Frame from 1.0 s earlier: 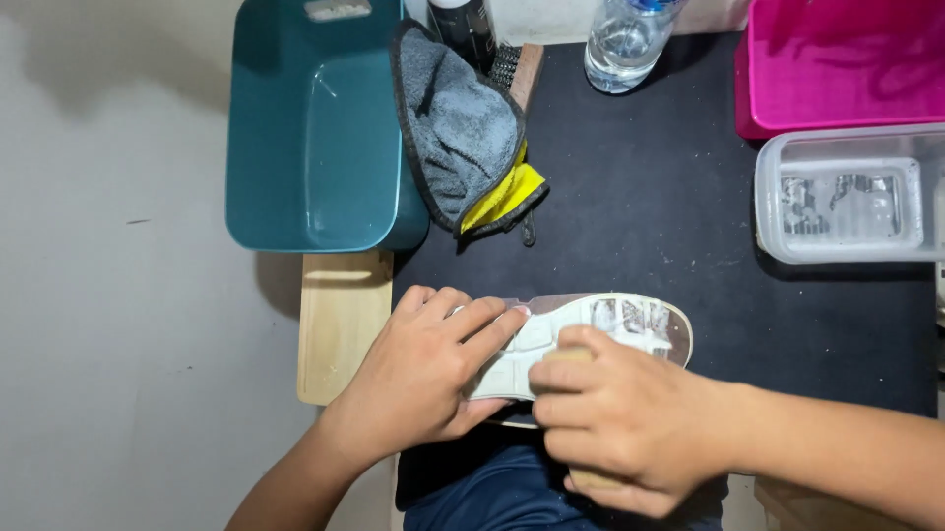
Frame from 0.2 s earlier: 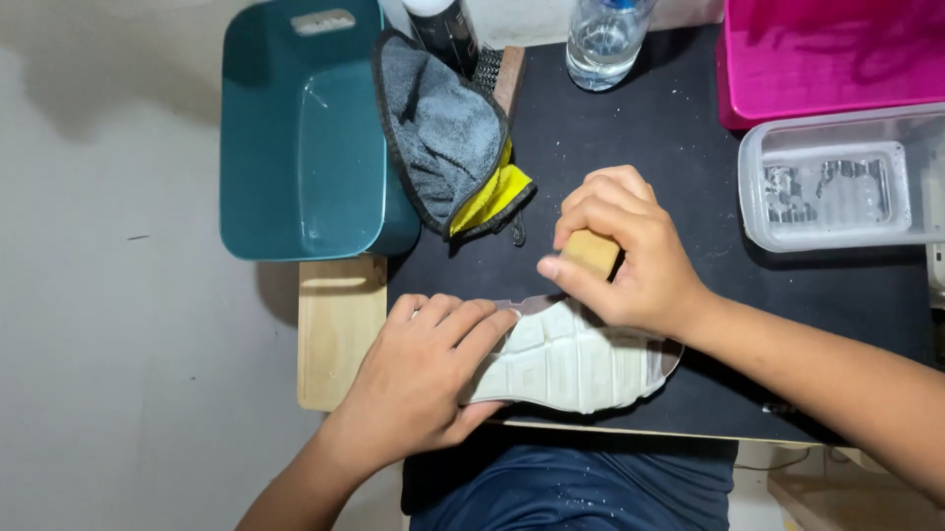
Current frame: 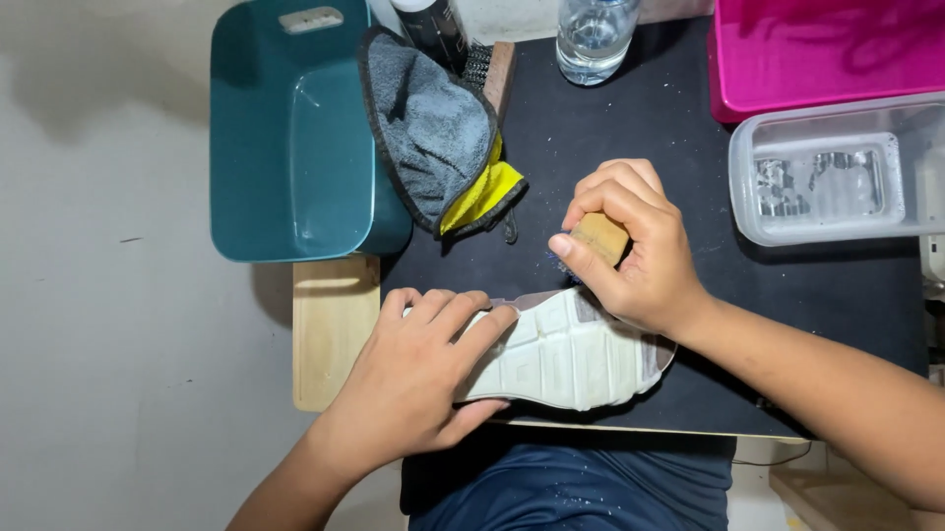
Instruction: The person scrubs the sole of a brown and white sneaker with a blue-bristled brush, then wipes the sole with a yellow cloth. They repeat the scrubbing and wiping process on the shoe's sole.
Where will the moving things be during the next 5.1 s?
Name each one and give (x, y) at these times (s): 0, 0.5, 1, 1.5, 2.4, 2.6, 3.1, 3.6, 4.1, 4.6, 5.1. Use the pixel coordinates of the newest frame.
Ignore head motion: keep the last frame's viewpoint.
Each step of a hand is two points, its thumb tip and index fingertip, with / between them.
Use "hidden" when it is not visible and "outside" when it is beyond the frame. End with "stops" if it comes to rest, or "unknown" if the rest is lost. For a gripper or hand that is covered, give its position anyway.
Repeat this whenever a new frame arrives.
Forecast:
brown and white sneaker: (532, 351) (541, 350) (544, 354) (539, 351) (541, 371) (544, 359) (551, 358) (559, 366) (560, 370) (562, 361) (560, 362)
wooden brush with blue bristles: (595, 242) (613, 243) (617, 249) (620, 248) (631, 268) (635, 265) (642, 268) (641, 275) (642, 282) stops
left hand: (507, 403)/(510, 317) (565, 409)/(570, 313) (549, 405)/(579, 361) (547, 409)/(535, 301) (528, 438)/(540, 356) (531, 420)/(549, 343) (547, 411)/(561, 340) (563, 402)/(545, 317) (566, 361)/(562, 312) (570, 353)/(562, 308) (568, 348)/(563, 312)
right hand: (553, 236)/(572, 233) (573, 243)/(587, 236) (577, 248)/(590, 240) (588, 244)/(596, 239) (614, 256)/(612, 250) (613, 260)/(616, 253) (615, 266)/(620, 255) (602, 277)/(615, 262) (602, 286)/(615, 265) stops

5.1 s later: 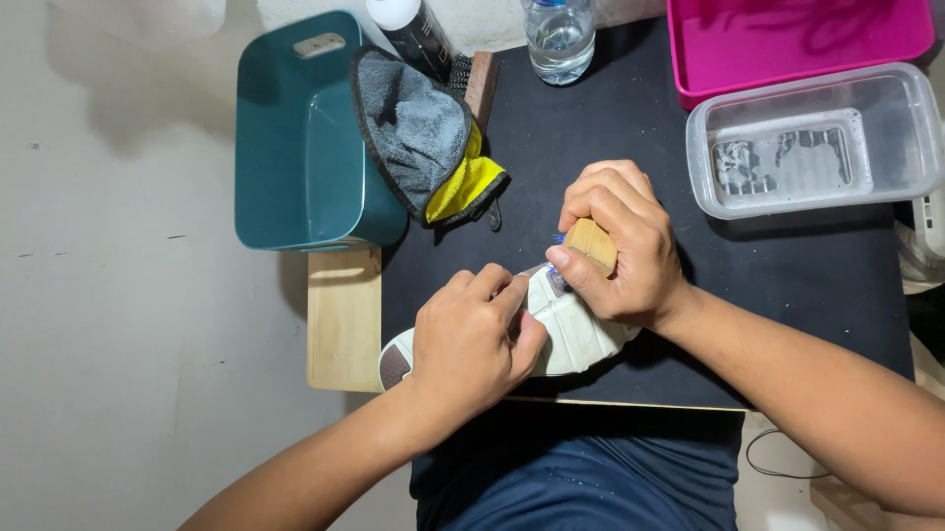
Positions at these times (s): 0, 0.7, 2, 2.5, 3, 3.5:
left hand: (526, 313)/(526, 284) (511, 313)/(517, 286) (516, 312)/(518, 293) (485, 321)/(488, 312) (516, 318)/(490, 306) (496, 298)/(486, 306)

